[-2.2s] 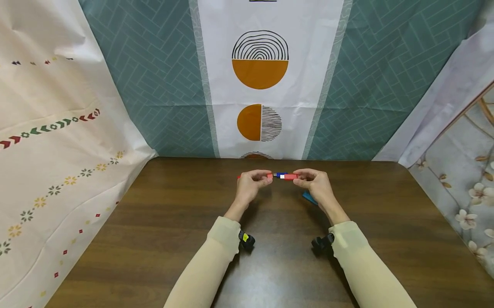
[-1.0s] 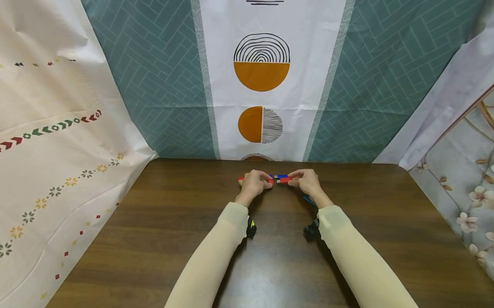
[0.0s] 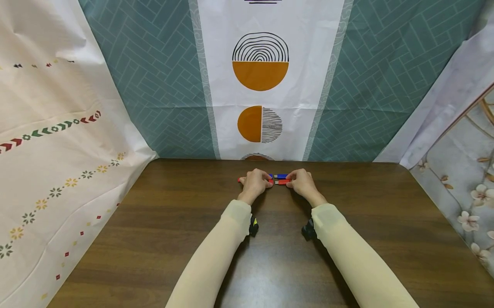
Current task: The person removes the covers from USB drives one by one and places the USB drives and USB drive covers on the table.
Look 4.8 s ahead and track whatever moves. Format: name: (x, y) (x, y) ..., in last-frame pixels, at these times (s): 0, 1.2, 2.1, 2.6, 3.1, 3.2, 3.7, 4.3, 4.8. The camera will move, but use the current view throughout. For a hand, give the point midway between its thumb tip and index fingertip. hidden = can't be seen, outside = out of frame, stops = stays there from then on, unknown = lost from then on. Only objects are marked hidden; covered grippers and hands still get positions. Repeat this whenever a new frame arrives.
left hand: (270, 181) (271, 181) (271, 179) (275, 181) (282, 183) (283, 184) (289, 187) (293, 191) (294, 192)
right hand: (285, 181) (285, 181) (290, 178) (294, 181) (302, 188) (304, 189) (309, 196) (312, 201) (313, 204)

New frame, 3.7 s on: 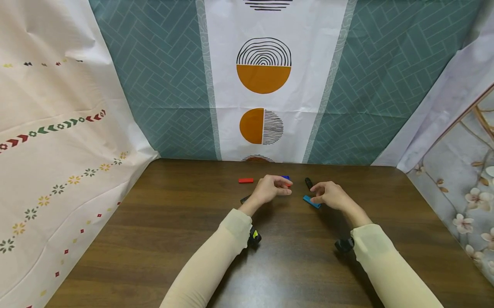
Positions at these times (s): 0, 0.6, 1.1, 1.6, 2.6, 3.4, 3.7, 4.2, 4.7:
teal USB drive: (312, 202) (312, 202) (311, 201) (311, 200) (301, 189) (283, 187) (279, 185) (280, 181) (281, 181)
teal USB drive cap: (306, 198) (306, 198) (306, 197) (305, 197) (294, 186) (275, 184) stops
left hand: (289, 188) (294, 192) (295, 193) (294, 193) (289, 186) (276, 185) (272, 184) stops
right hand: (309, 197) (312, 202) (313, 205) (313, 204) (301, 191) (285, 188) (281, 186) (280, 180) (280, 181)

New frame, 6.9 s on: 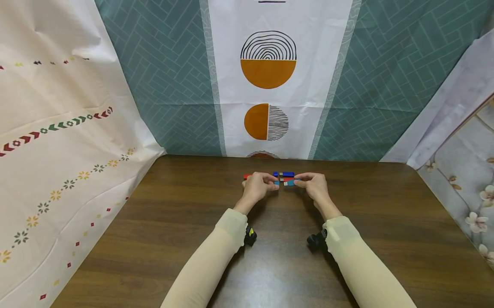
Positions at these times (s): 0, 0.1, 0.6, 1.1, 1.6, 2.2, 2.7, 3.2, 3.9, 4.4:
left hand: (277, 183) (276, 183) (276, 186) (278, 186) (277, 186) (278, 186) (276, 185) (281, 183) (285, 182) (290, 182)
right hand: (293, 179) (293, 180) (289, 183) (289, 185) (289, 188) (290, 187) (292, 184) (300, 179) (312, 175) (315, 178)

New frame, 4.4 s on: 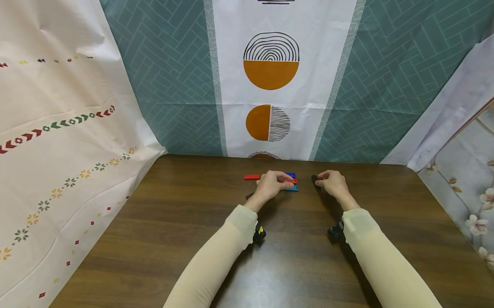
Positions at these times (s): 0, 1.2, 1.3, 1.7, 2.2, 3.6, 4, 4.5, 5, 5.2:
black rounded USB drive: (316, 181) (316, 182) (316, 182) (314, 177) (305, 175) (282, 181) (284, 180) (286, 182) (288, 181) (290, 180)
black rounded USB drive cap: (313, 177) (311, 179) (310, 179) (309, 174) (298, 174) (274, 181) (275, 180) stops
left hand: (292, 183) (293, 185) (293, 184) (291, 181) (287, 180) (275, 182) (275, 180) (278, 181) stops
right hand: (316, 179) (317, 183) (317, 183) (315, 178) (305, 177) (281, 182) (283, 181) (286, 181) (289, 180) (290, 180)

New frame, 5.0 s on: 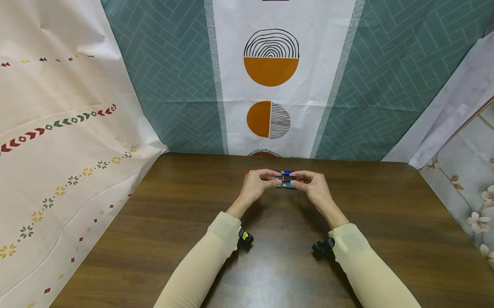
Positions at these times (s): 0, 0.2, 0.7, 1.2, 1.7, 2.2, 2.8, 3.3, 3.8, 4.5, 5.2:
black rounded USB drive: (288, 179) (290, 178) (295, 176) (298, 174) (309, 172) (317, 171) (319, 170) (319, 173) stops
black rounded USB drive cap: (279, 178) (279, 178) (278, 175) (281, 173) (291, 170) (298, 168) (304, 168) (307, 172) stops
left hand: (279, 179) (280, 178) (278, 176) (282, 174) (291, 171) (298, 169) (304, 169) (307, 172) (306, 175) (306, 174) (299, 166)
right hand: (289, 178) (290, 178) (295, 176) (300, 174) (311, 172) (319, 171) (321, 169) (320, 172) (320, 175) (320, 175) (313, 166)

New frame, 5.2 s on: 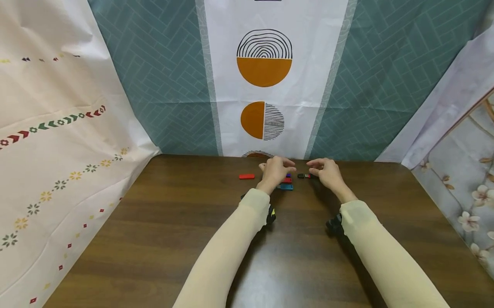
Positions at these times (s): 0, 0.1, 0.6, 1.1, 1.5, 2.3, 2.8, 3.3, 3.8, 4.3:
left hand: (294, 167) (291, 166) (275, 170) (258, 177) (249, 183) (242, 195) (241, 196) (240, 196) (240, 196) (247, 190)
right hand: (307, 167) (305, 167) (294, 169) (277, 172) (269, 178) (256, 189) (251, 191) (249, 193) (248, 198) (253, 193)

